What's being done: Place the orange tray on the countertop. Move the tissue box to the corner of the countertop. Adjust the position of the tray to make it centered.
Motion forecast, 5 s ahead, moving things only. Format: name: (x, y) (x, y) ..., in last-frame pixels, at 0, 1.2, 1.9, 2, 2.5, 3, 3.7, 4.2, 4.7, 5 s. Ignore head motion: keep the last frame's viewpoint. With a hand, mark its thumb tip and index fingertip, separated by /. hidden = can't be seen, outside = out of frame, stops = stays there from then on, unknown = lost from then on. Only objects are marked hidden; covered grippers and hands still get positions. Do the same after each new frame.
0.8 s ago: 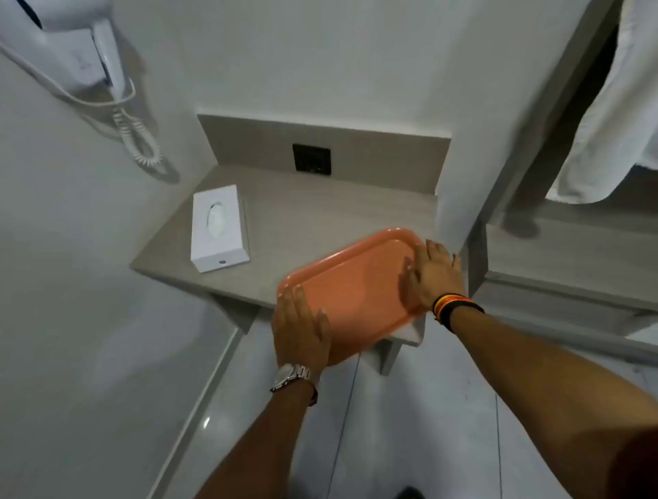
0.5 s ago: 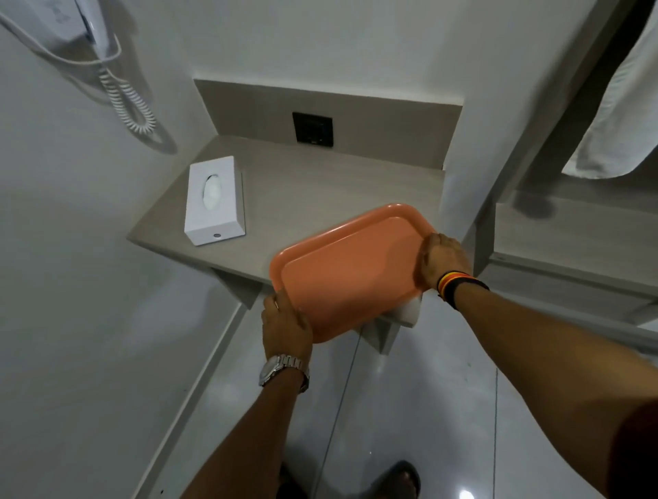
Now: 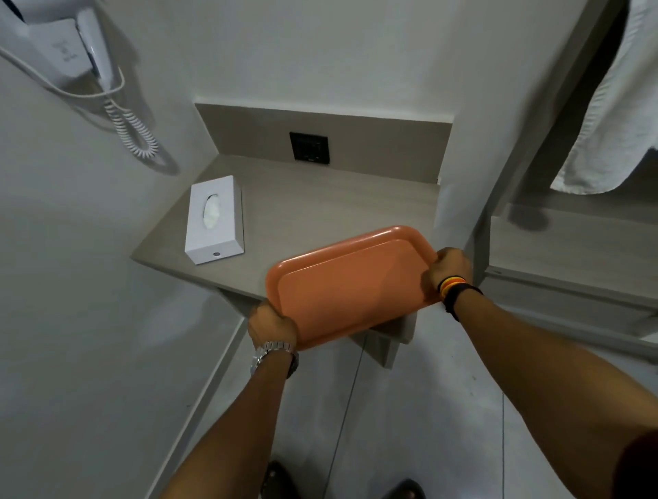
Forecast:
orange plastic tray: (354, 286) (325, 199) stops
white tissue box: (213, 218) (213, 218) (213, 218) (213, 218) (216, 219) (209, 204) (209, 180) (201, 176) (204, 172) (203, 168)
left hand: (277, 322)/(280, 316) (269, 188)/(270, 193) (245, 197)/(235, 180) (221, 208)/(208, 192) (184, 235)/(180, 235) (184, 214)/(182, 215) (183, 189)/(185, 188) (208, 209)/(203, 191) (192, 200)/(204, 181) (185, 195)/(200, 178)
right hand: (441, 268)/(435, 267) (393, 218)/(395, 216) (295, 206)/(311, 178) (269, 214)/(280, 188) (216, 230)/(233, 219) (211, 218)/(221, 206) (200, 199)/(219, 188) (202, 242)/(219, 221) (214, 251)/(226, 231) (216, 252)/(227, 233)

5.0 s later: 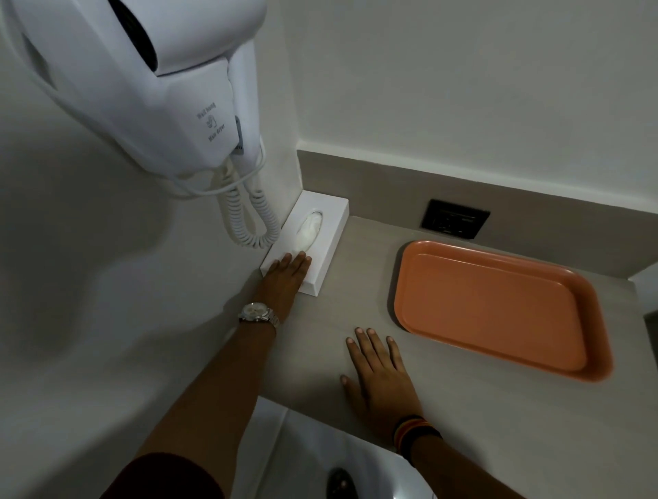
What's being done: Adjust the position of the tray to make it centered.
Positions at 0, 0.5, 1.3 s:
left hand: (286, 278)/(305, 252) (357, 320)/(369, 288) (421, 341)/(411, 302)
right hand: (345, 376)/(352, 340) (399, 376)/(405, 338) (528, 370)/(555, 348)

